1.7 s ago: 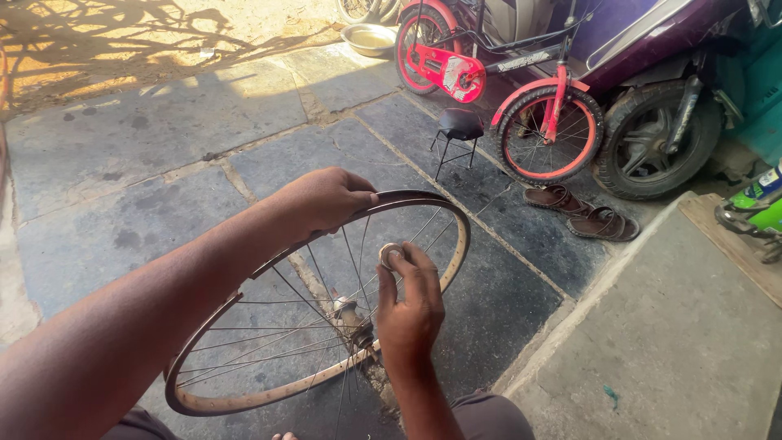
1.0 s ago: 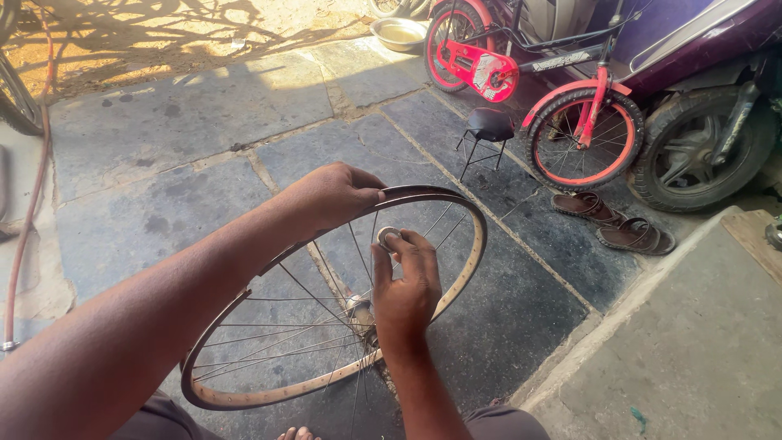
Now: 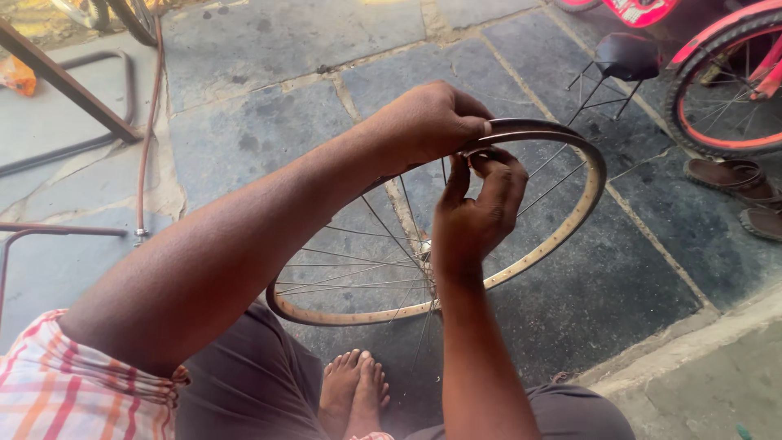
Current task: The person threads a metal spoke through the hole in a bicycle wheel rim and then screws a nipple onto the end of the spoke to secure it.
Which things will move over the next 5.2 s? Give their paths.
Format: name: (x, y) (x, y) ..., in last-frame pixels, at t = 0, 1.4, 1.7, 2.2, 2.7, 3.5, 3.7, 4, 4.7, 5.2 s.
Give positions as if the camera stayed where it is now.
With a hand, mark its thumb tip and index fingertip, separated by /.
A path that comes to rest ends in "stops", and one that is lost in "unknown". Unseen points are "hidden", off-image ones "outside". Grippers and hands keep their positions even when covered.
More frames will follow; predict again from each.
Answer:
bicycle wheel with broken metal rim: (422, 232) (418, 244) (416, 247) (416, 257) (411, 256) (415, 253) stops
round metal spoke wrench: (474, 154) (471, 159) (483, 177) (483, 168) (487, 175) (488, 165) (493, 167) stops
left hand: (482, 133)/(490, 130) (469, 135)/(485, 127) (470, 154)/(505, 135) (486, 141)/(499, 130) (481, 150)/(504, 135) (485, 140)/(498, 131) (487, 145)/(508, 128) (489, 145)/(504, 134) (492, 142)/(508, 128) (498, 143)/(516, 122)
right hand: (457, 157)/(474, 160) (478, 160)/(462, 160) (492, 158)/(484, 156) (484, 171)/(477, 152) (499, 166)/(498, 156) (484, 169)/(495, 155) (505, 154)/(490, 153) (494, 174)/(502, 161) (514, 150)/(495, 150) (515, 152)/(494, 156)

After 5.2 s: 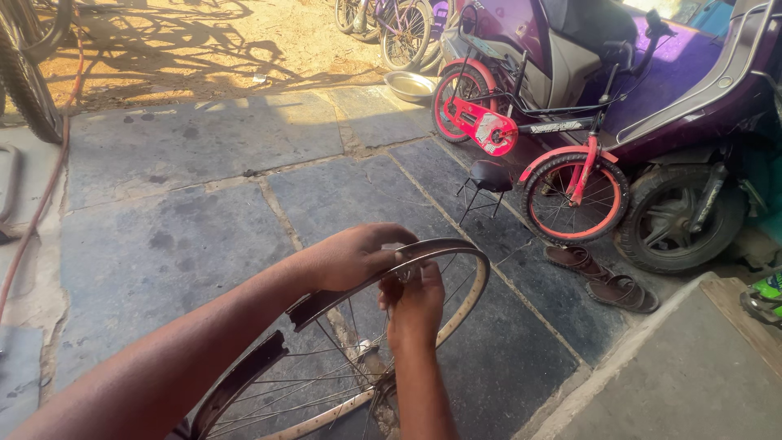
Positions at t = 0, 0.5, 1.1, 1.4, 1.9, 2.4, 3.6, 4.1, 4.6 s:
round metal spoke wrench: (404, 271) (407, 276) (404, 274) (405, 272) (410, 280) (411, 279) (402, 274) (402, 294) hidden
left hand: (403, 257)/(414, 242) (403, 258)/(415, 242) (402, 256)/(411, 247) (401, 258)/(414, 243) (402, 262)/(409, 248) (405, 262)/(414, 250) (402, 257)/(412, 253) (412, 262)/(410, 253) (430, 300)/(431, 298)
right hand: (416, 261)/(402, 263) (416, 264)/(407, 263) (421, 274)/(415, 267) (415, 262)/(400, 260) (420, 262)/(405, 266) (419, 266)/(411, 267) (413, 270)/(395, 273) (401, 291)/(389, 293) (428, 287)/(416, 279)

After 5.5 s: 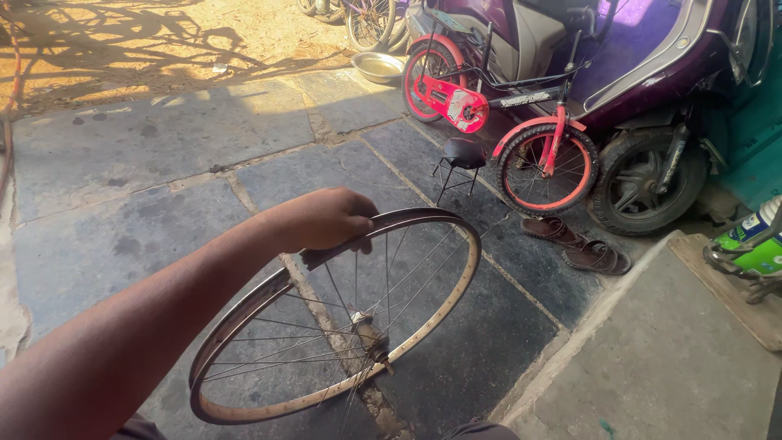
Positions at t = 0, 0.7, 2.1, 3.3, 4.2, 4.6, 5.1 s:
round metal spoke wrench: hidden hidden (388, 267) (364, 228) (359, 236) (373, 243) (383, 240)
left hand: (377, 220)/(379, 233) (373, 234)/(379, 233) (362, 211)/(367, 205) (355, 209)/(361, 207) (355, 217)/(368, 213) (360, 226)/(370, 219) (367, 226)/(380, 218)
right hand: (560, 401)/(548, 400) (442, 249)/(428, 249) (375, 278)/(388, 267) (356, 233)/(364, 227) (365, 229)/(354, 242) (367, 248)/(380, 236) (387, 236)/(386, 234)

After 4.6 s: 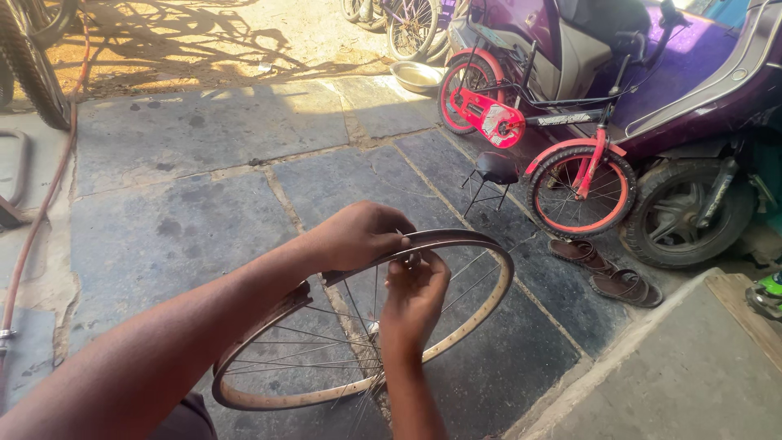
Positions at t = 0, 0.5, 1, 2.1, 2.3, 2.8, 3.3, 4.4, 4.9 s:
left hand: (401, 242)/(410, 236) (408, 244)/(420, 236) (409, 247)/(419, 237) (401, 244)/(407, 231) (398, 243)/(412, 222) (395, 241)/(401, 215) (394, 241)/(397, 225) (400, 243)/(406, 227) (403, 241)/(412, 221)
right hand: (405, 265)/(418, 254) (424, 255)/(422, 253) (425, 252)/(419, 251) (409, 263)/(399, 250) (405, 259)/(398, 251) (406, 258)/(393, 254) (400, 259)/(395, 251) (417, 250)/(409, 248) (418, 251)/(412, 250)

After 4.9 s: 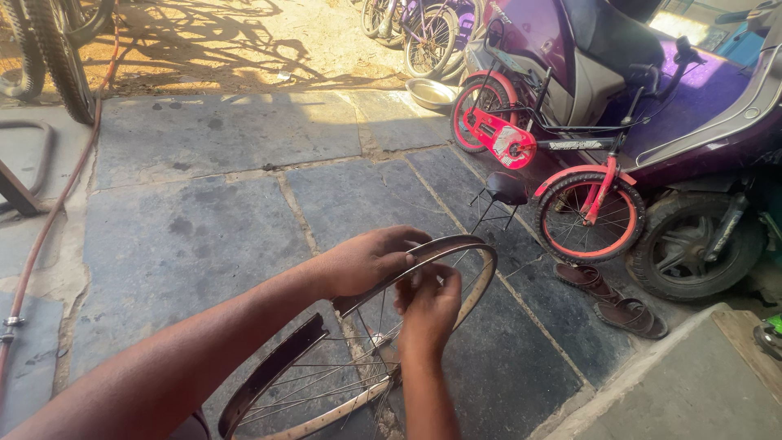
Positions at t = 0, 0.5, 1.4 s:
round metal spoke wrench: (419, 276) (412, 276) (398, 299)
left hand: (416, 256)/(426, 236) (412, 258)/(422, 254) (417, 266)/(384, 280)
right hand: (429, 266)/(423, 264) (425, 270)/(410, 263) (400, 302)/(390, 305)

